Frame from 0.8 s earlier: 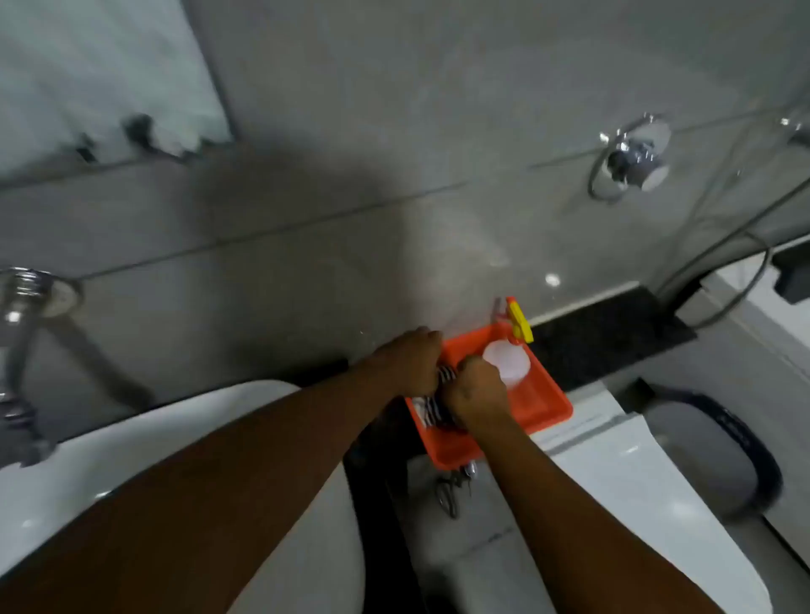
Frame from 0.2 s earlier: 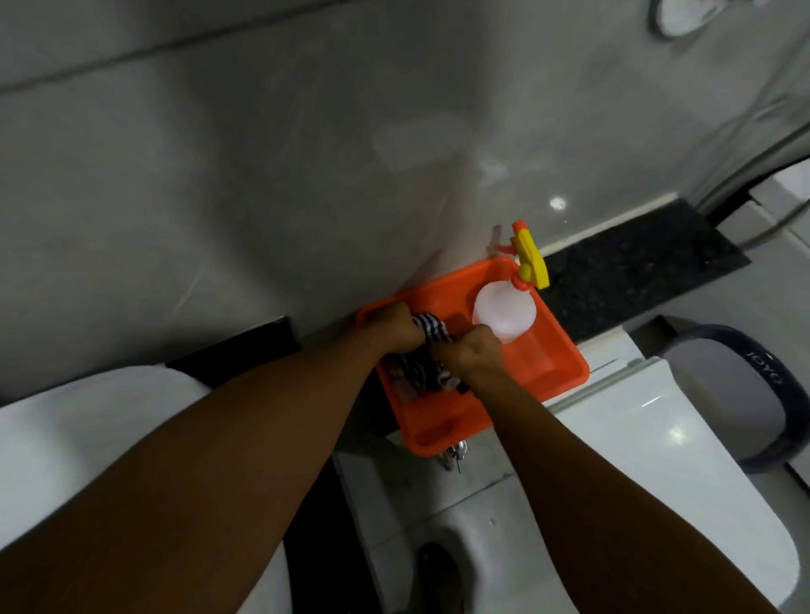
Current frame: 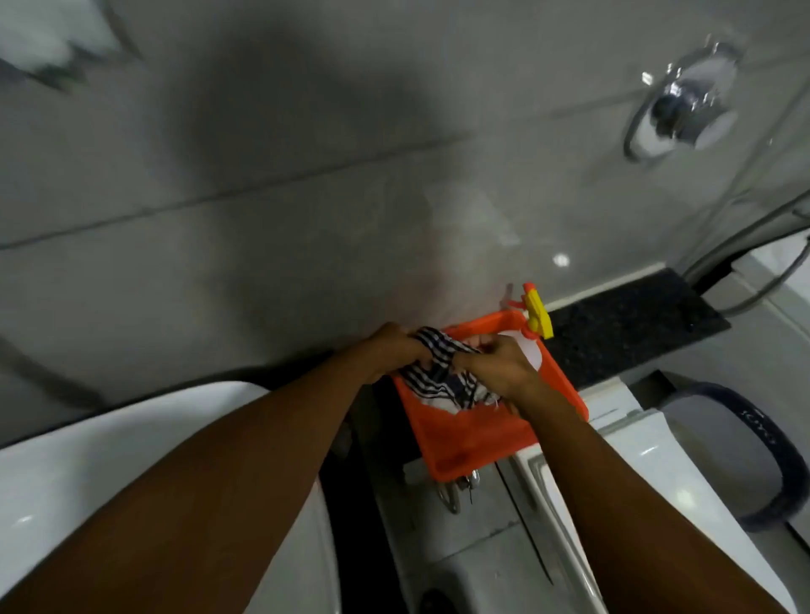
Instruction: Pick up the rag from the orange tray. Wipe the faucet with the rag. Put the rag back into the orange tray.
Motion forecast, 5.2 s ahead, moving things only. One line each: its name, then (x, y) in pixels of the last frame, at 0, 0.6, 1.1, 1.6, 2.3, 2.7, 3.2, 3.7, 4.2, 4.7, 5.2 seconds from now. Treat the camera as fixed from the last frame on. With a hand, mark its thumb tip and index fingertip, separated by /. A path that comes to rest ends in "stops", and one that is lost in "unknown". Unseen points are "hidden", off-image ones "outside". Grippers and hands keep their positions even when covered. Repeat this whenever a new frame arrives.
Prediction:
black and white striped rag: (443, 371) outside outside outside outside outside outside outside (24, 546) outside (338, 414)
left hand: (430, 360)/(432, 354) outside outside outside outside outside outside outside outside/(39, 510) outside (319, 390)/(320, 373)
right hand: (451, 365)/(451, 358) outside outside (77, 268)/outside (82, 293)/outside (92, 293)/outside (80, 280)/outside (68, 282)/outside (10, 306)/outside outside (367, 419)/(361, 407)

